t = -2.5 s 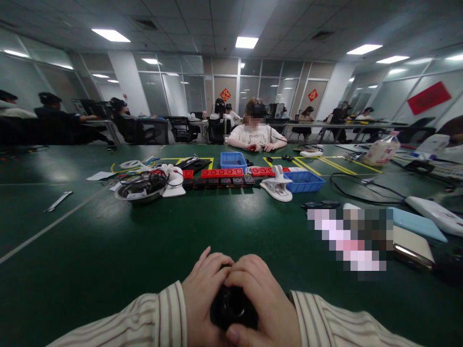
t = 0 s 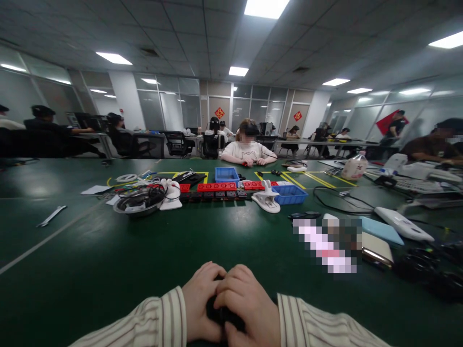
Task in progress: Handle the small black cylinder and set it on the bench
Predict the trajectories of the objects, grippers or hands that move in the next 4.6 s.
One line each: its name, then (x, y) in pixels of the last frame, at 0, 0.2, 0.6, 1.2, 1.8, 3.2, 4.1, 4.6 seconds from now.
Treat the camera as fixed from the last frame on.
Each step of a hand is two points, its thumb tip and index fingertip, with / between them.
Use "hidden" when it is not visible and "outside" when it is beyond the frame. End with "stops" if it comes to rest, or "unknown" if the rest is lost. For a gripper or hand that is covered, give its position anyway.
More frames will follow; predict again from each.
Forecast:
black ring-shaped screw cap: (224, 312) (226, 314) (231, 315) (218, 325) (225, 306) (231, 283) (231, 285) (231, 298)
small black cylinder: hidden hidden hidden hidden (211, 303) (218, 291) (219, 296) (214, 303)
left hand: (225, 338)/(230, 304) (227, 337)/(233, 279) outside/(228, 290) (220, 330)/(230, 294) (220, 323)/(223, 293) (228, 315)/(225, 272) (235, 334)/(229, 273) (222, 314)/(231, 293)
right hand: (224, 325)/(216, 312) (226, 331)/(211, 303) (221, 329)/(230, 290) (226, 323)/(210, 309) (218, 320)/(219, 297) (223, 295)/(224, 267) (217, 303)/(222, 272) (232, 307)/(219, 296)

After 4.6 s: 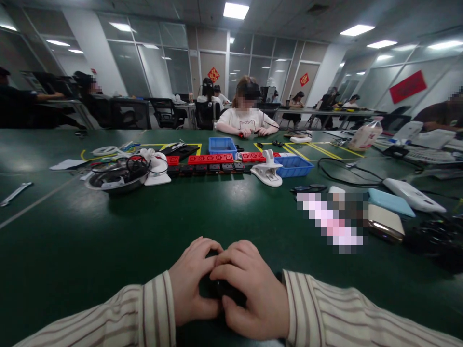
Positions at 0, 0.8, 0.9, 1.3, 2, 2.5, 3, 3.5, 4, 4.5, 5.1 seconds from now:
left hand: (217, 298)/(227, 275) (225, 303)/(224, 268) (221, 300)/(225, 269) (221, 309)/(234, 266) (221, 305)/(228, 269) (221, 305)/(235, 264) (228, 313)/(228, 267) (222, 306)/(232, 268) (226, 302)/(224, 271) (218, 305)/(234, 272) (220, 300)/(227, 270)
right hand: (227, 299)/(211, 287) (202, 309)/(216, 273) (209, 305)/(213, 277) (222, 307)/(207, 307) (208, 306)/(217, 275) (228, 297)/(207, 290) (206, 312)/(218, 271) (225, 305)/(210, 292) (207, 305)/(217, 270) (229, 303)/(208, 299) (207, 306)/(216, 270)

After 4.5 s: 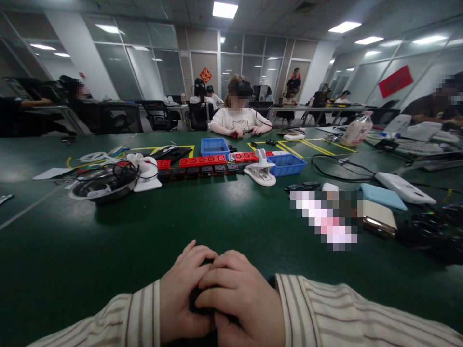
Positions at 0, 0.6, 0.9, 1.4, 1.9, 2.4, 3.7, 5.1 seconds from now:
black ring-shaped screw cap: (216, 290) (216, 290) (233, 245) (249, 239) (250, 239) (250, 239) (250, 239) hidden
small black cylinder: (201, 292) (201, 292) (205, 259) (203, 257) (323, 312) outside outside hidden
left hand: (210, 315)/(226, 279) (212, 309)/(219, 277) (209, 272)/(208, 254) (201, 259)/(204, 231) (192, 250)/(202, 229) (212, 282)/(215, 246) (212, 277)/(214, 245) (211, 278)/(214, 245)
right hand: (217, 316)/(194, 314) (195, 320)/(206, 280) (229, 254)/(229, 236) (243, 246)/(242, 228) (180, 306)/(184, 281) outside outside outside

